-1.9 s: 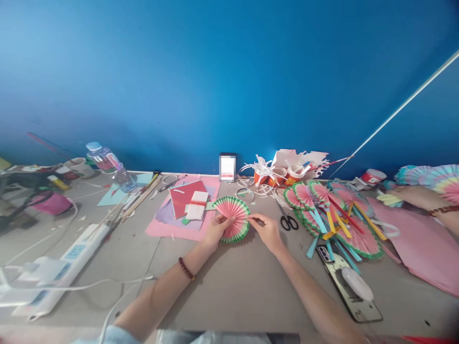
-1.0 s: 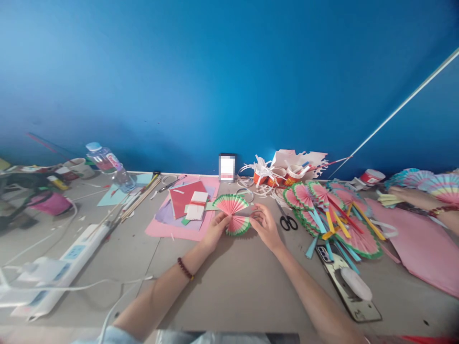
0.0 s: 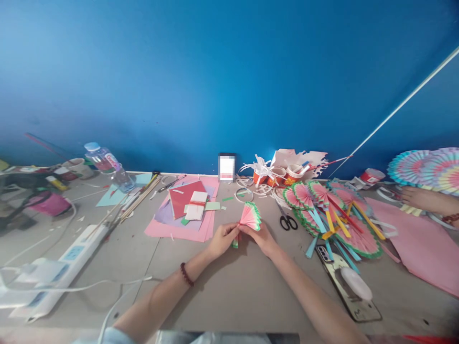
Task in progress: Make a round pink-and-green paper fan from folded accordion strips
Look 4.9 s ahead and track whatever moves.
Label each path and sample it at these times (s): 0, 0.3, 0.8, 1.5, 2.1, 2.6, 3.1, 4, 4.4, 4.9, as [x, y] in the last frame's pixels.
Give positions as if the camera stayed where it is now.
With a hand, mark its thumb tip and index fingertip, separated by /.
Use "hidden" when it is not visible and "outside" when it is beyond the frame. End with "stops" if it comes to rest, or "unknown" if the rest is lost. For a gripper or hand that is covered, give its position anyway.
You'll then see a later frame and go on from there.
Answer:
left hand: [242, 226]/[243, 240] [244, 225]/[242, 241] [244, 225]/[243, 242] [245, 229]/[240, 245] [243, 231]/[245, 231] [244, 228]/[247, 227] [244, 228]/[247, 230] [245, 230]/[248, 231] [239, 225]/[245, 239] [240, 228]/[246, 241]
right hand: [241, 226]/[241, 232] [242, 224]/[242, 227] [243, 222]/[241, 228] [244, 222]/[243, 230] [241, 224]/[239, 222] [242, 224]/[241, 226] [243, 223]/[243, 227] [244, 223]/[242, 225] [243, 225]/[238, 224] [244, 226]/[239, 227]

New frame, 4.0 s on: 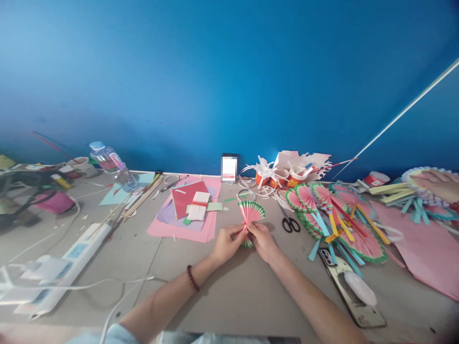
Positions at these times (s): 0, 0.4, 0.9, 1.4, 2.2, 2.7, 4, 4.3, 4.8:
pink-and-green pleated paper fan: [249, 222] [243, 225] [244, 227] [244, 222] [238, 213] [240, 216] [240, 224] stops
left hand: [247, 231]/[251, 232] [242, 226]/[247, 240] [243, 229]/[248, 243] [243, 225]/[249, 234] [239, 222]/[241, 223] [241, 224]/[242, 225] [239, 223]/[241, 225] stops

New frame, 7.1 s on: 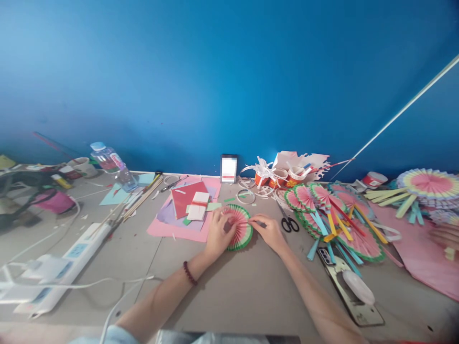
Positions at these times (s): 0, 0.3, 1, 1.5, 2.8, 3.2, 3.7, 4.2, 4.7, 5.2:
pink-and-green pleated paper fan: [236, 226] [238, 218] [236, 217] [236, 220] [233, 219] [229, 217] [226, 212] [226, 213] [242, 225] [243, 225]
left hand: [234, 222]/[235, 219] [233, 217]/[232, 215] [235, 217]/[233, 224] [234, 217]/[231, 225] [231, 215]/[229, 222] [228, 213]/[228, 219] [223, 209]/[227, 209] [225, 210]/[228, 211] [237, 232]/[238, 229] [237, 230]/[239, 227]
right hand: [251, 221]/[248, 223] [256, 216]/[254, 217] [255, 216]/[253, 217] [255, 217]/[252, 218] [256, 208]/[253, 204] [252, 202]/[250, 204] [256, 194]/[256, 196] [257, 197]/[255, 199] [249, 207]/[242, 207] [246, 213]/[239, 214]

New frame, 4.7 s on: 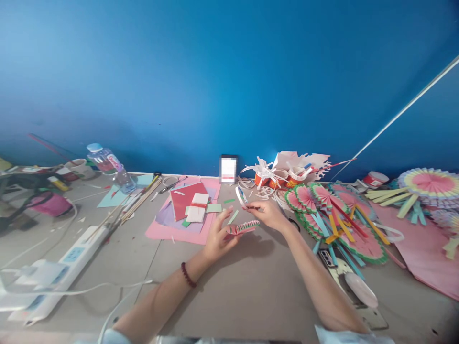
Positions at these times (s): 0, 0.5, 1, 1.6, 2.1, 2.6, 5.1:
pink-and-green pleated paper fan: [242, 227] [243, 227] [242, 226] [225, 216] [225, 218] [227, 220] [233, 230]
thin roll of white tape: [241, 198] [241, 202] [242, 205] [248, 216] [246, 209] [248, 213] hidden
left hand: [237, 235]/[238, 232] [237, 232]/[239, 229] [238, 235]/[240, 230] [223, 213]/[226, 213] [223, 209]/[234, 211] [226, 212]/[235, 212] [233, 220]/[239, 219]
right hand: [249, 209]/[242, 208] [246, 214]/[239, 215] [246, 212]/[239, 205] [247, 211]/[244, 213] [250, 207]/[248, 210] [253, 211]/[253, 215] [239, 217]/[243, 218]

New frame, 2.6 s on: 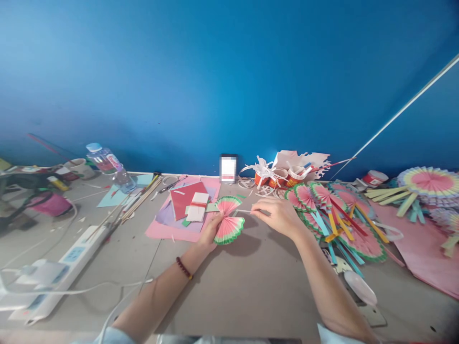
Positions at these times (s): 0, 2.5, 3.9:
pink-and-green pleated paper fan: [227, 219] [233, 229] [233, 234]
left hand: [226, 211]/[235, 211] [233, 219]/[239, 218] [237, 223]/[243, 226]
right hand: [253, 211]/[253, 214] [239, 216]/[243, 217] [245, 216]/[247, 218]

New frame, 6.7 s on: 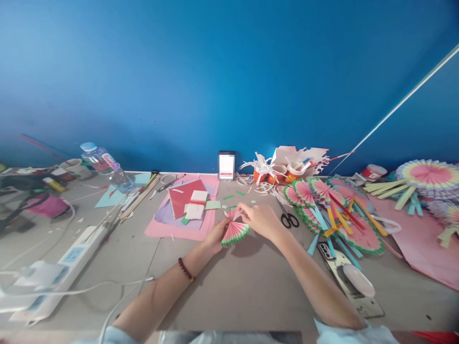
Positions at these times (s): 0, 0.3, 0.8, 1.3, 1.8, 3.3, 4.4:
left hand: [234, 216]/[238, 222] [236, 217]/[240, 224] [239, 223]/[237, 227] [239, 224]/[235, 227] [241, 226]/[239, 227] [229, 235]/[243, 225] [229, 225]/[232, 225]
right hand: [246, 213]/[240, 212] [247, 218]/[237, 219] [247, 220]/[236, 220] [249, 219]/[245, 222] [253, 218]/[247, 220] [251, 219]/[249, 203] [255, 216]/[253, 206]

